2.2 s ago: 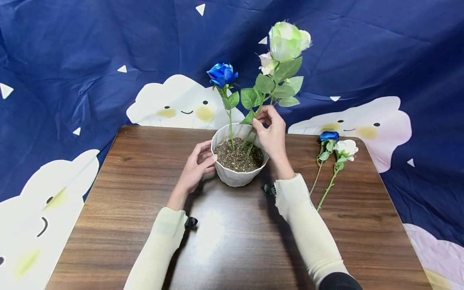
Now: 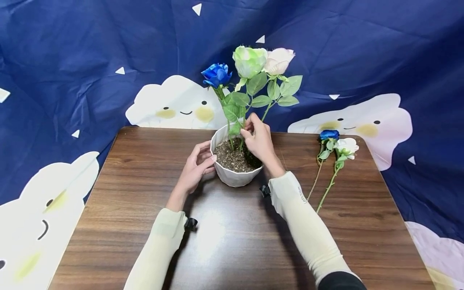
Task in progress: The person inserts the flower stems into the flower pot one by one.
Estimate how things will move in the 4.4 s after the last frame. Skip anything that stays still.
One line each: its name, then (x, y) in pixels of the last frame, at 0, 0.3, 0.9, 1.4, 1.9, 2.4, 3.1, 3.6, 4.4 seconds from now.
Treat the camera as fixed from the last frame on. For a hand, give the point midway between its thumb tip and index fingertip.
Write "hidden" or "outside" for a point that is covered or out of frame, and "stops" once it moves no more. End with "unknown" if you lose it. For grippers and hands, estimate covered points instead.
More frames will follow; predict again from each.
light green rose: (247, 97) (246, 97) (241, 97) (238, 95) stops
right hand: (248, 129) (249, 129) (246, 129) (265, 127) (289, 129) (310, 134) (330, 148) (336, 160) (324, 167)

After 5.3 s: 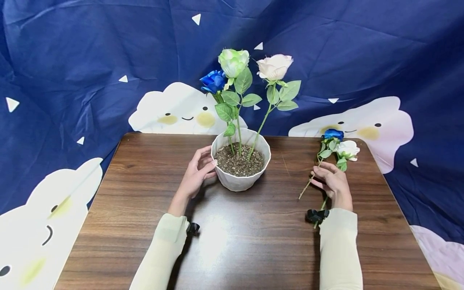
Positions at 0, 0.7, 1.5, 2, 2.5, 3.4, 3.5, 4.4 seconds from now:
blue rose: (320, 160) (330, 145) (337, 136) (333, 132) (335, 126) (320, 108) (315, 109) (282, 111)
right hand: (321, 165) (325, 153) (329, 146) (327, 142) (327, 136) (308, 122) (302, 123) (275, 128)

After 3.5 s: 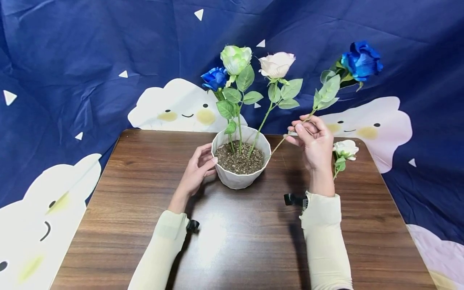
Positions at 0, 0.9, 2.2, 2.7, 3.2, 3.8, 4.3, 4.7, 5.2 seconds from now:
blue rose: (318, 107) (284, 109) (259, 119) (256, 122) (253, 125) (261, 119) stops
right hand: (304, 121) (276, 126) (260, 140) (259, 142) (259, 143) (268, 135) (294, 136) (314, 137) (333, 142)

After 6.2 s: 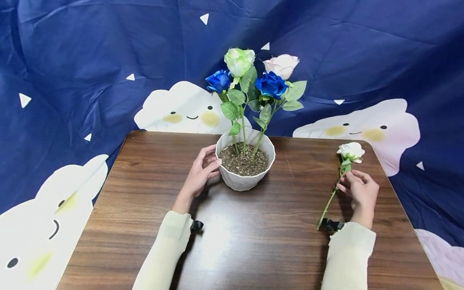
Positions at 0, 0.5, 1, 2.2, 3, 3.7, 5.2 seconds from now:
white rose: (339, 181) (340, 182) (339, 181) (350, 165) (357, 153) (359, 140) (342, 113)
right hand: (353, 171) (344, 179) (340, 183) (345, 170) (348, 159) (347, 148) (328, 126)

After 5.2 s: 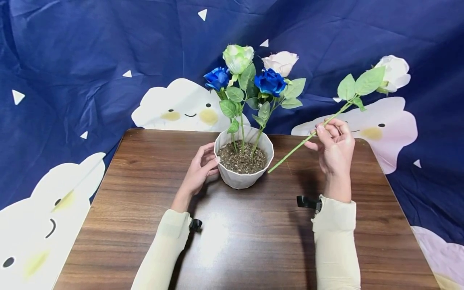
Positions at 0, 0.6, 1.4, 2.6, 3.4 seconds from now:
white rose: (341, 110) (329, 106) (297, 110) (253, 109) (241, 109)
right hand: (327, 124) (311, 121) (281, 126) (250, 129) (242, 130)

